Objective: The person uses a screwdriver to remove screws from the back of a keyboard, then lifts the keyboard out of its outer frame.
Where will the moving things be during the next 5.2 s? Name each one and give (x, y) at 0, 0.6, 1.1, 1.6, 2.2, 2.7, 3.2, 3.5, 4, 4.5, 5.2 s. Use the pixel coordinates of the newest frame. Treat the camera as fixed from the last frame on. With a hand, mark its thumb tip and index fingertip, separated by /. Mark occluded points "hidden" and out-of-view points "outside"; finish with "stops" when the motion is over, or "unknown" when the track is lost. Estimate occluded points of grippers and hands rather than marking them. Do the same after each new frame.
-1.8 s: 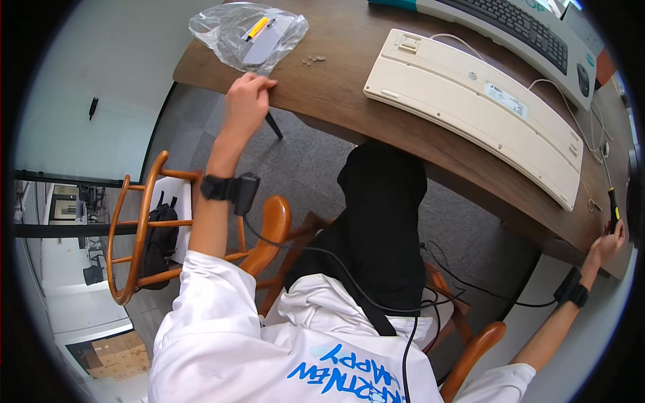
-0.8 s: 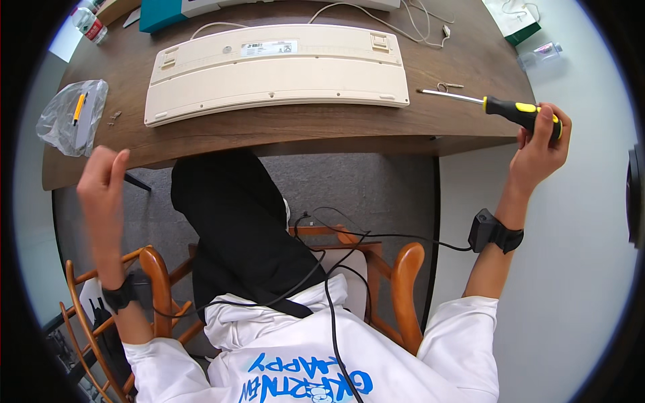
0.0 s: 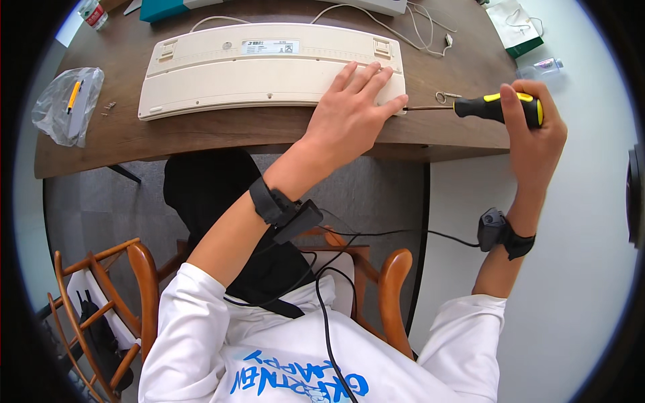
black and yellow screwdriver: (472, 108) (462, 79) (462, 88) (458, 93) (461, 86) (457, 88) (456, 85) (461, 89) (464, 89) (462, 88) (453, 83)
left hand: (381, 107)/(400, 95) (374, 109)/(402, 95) (377, 111)/(404, 94) (380, 94)/(396, 65) (283, 47)/(281, 19) (281, 47)/(278, 22) (292, 49)/(299, 18) (394, 100)/(402, 87) (397, 101)/(402, 92) stops
right hand: (500, 78)/(513, 90) (476, 61)/(491, 64) (504, 35)/(492, 27) (485, 38)/(508, 74) (493, 57)/(494, 55) (486, 83)/(487, 54) (475, 56)/(486, 57) (483, 56)/(501, 62) (491, 58)/(496, 53) (488, 53)/(495, 49) (489, 53)/(488, 42)

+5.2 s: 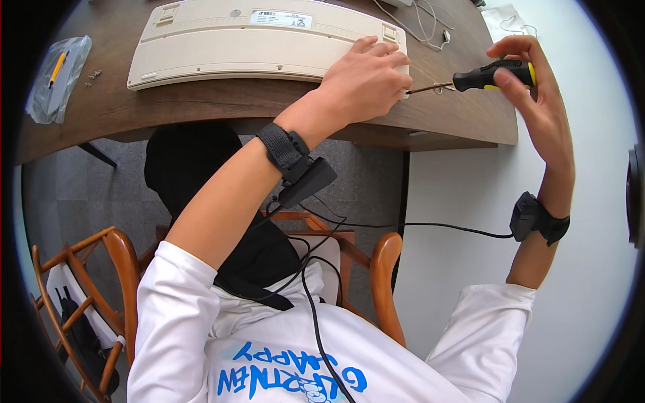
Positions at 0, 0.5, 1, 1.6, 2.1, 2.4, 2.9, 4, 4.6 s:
black and yellow screwdriver: (469, 81) (471, 82) (471, 83) (469, 86) (471, 89) (472, 90) (471, 88) (473, 91) (483, 94)
right hand: (509, 62)/(504, 50) (502, 67)/(510, 56) (505, 63)/(506, 64) (506, 55)/(509, 48) (508, 61)/(508, 54) (510, 80)/(510, 44) (506, 73)/(512, 51) (508, 69)/(515, 56) (531, 74)/(527, 83)

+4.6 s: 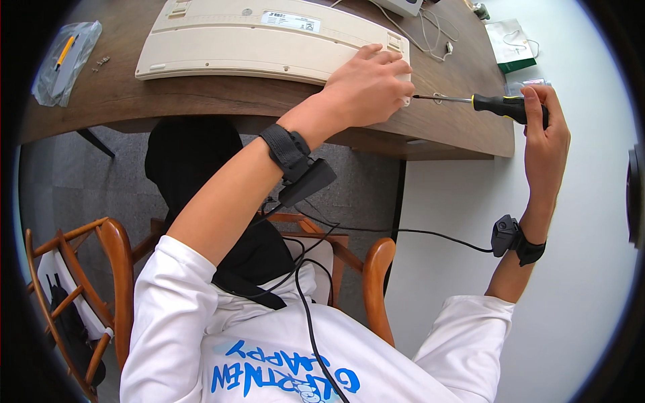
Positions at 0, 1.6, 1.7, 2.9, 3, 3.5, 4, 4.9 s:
black and yellow screwdriver: (481, 103) (471, 107) (472, 105) (442, 76) (442, 76) (445, 76) (444, 77) (455, 73)
small metal screw: (411, 97) hidden hidden (81, 61) (85, 58) (99, 65) (103, 62) hidden
left hand: (402, 96)/(404, 89) (259, 21)/(252, 28) (226, 14)/(222, 25) (76, 62)/(81, 54) (80, 60)/(86, 52) (92, 61)/(93, 57) (97, 59)/(99, 54) (79, 73)/(85, 57)
right hand: (528, 84)/(524, 94) (504, 116)/(493, 112) (502, 116)/(490, 112) (472, 93)/(460, 86) (472, 93)/(461, 86) (474, 94)/(462, 87) (475, 94)/(463, 87) (479, 100)/(468, 90)

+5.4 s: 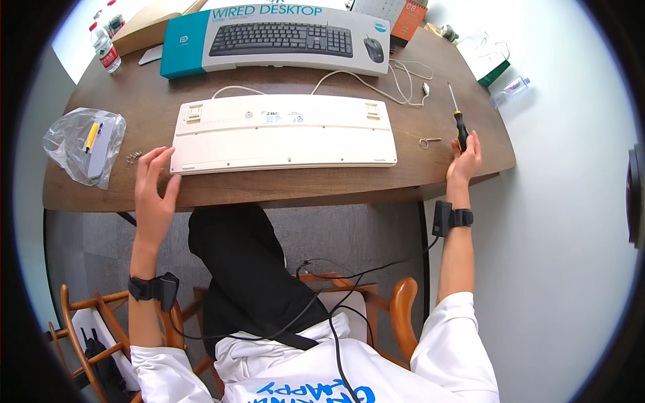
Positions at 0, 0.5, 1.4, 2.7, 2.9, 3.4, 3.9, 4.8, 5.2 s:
cream keyboard outer frame: hidden hidden (284, 162) (284, 166) (283, 167) (280, 87) (286, 86) (289, 86) (288, 126)
left hand: (173, 172)/(172, 147) (192, 172)/(179, 138) (190, 161)/(175, 134) (188, 166)/(174, 128) (188, 170)/(172, 130) (188, 175)/(178, 131) (180, 172)/(173, 138) (173, 170)/(171, 136) (187, 179)/(177, 135)
right hand: (472, 134)/(471, 126) (465, 136)/(467, 126) (394, 135)/(395, 128) (393, 147)/(395, 129) (395, 148)/(397, 128) (403, 151)/(409, 128) (406, 156)/(417, 135) (401, 158)/(412, 136) (401, 156)/(406, 134)

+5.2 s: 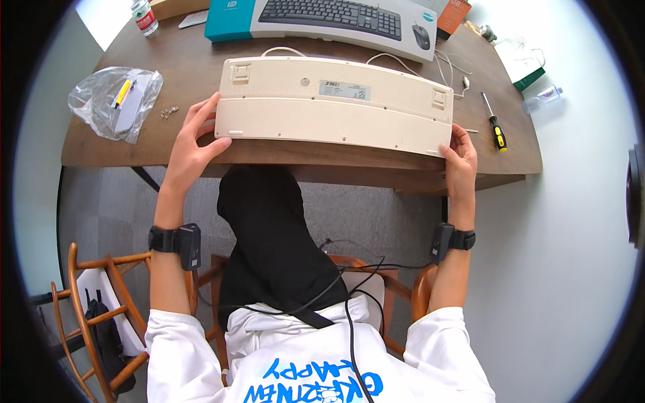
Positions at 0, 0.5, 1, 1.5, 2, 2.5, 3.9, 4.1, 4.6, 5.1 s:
cream keyboard with blue and orange keys: (337, 104) (334, 108) (335, 106) (336, 107) (333, 105) (331, 106) (323, 106) (323, 105) (315, 98) (303, 100)
cream keyboard outer frame: (340, 95) (336, 138) (338, 139) (338, 136) (337, 134) (337, 134) (326, 136) (325, 136) (320, 138) (313, 136)
left hand: (226, 137)/(221, 92) (238, 133)/(226, 92) (238, 134)/(226, 94) (240, 130)/(227, 96) (240, 128)/(225, 96) (238, 127)/(225, 95) (237, 126)/(222, 95) (236, 122)/(224, 94) (238, 123)/(225, 95) (244, 129)/(220, 89)
right hand: (441, 142)/(446, 121) (454, 135)/(450, 118) (456, 137)/(453, 118) (452, 134)/(451, 116) (430, 139)/(443, 119) (423, 140)/(446, 119) (404, 149)/(433, 100) (352, 135)/(365, 62) (288, 138)/(262, 70) (291, 132)/(263, 71)

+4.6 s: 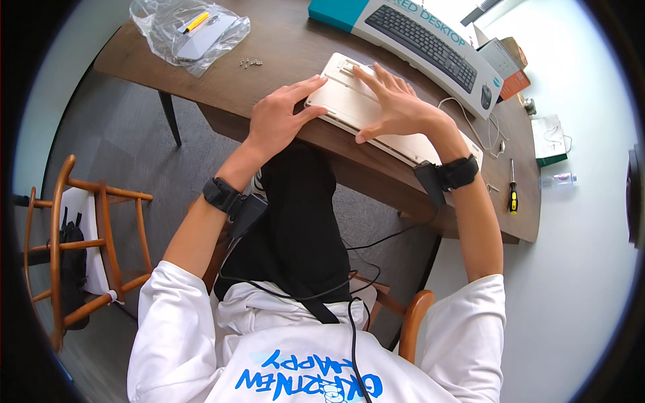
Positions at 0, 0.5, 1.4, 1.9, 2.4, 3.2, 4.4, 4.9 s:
cream keyboard with blue and orange keys: (400, 116) (390, 113) (397, 114) (426, 100) (521, 106) hidden hidden hidden
cream keyboard outer frame: (388, 150) (380, 146) (377, 139) (386, 127) (389, 126) (379, 141) (377, 136) (377, 136)
left hand: (323, 106)/(321, 74) (324, 114)/(319, 67) (329, 117)/(326, 92) (320, 119)/(316, 97) (319, 120)/(315, 98) (280, 104)/(286, 85) (270, 92)/(273, 71) (338, 70)/(341, 62)
right hand: (359, 138)/(357, 68) (364, 135)/(360, 70) (378, 131)/(373, 62) (408, 113)/(408, 32) (538, 98)/(548, 58) unknown

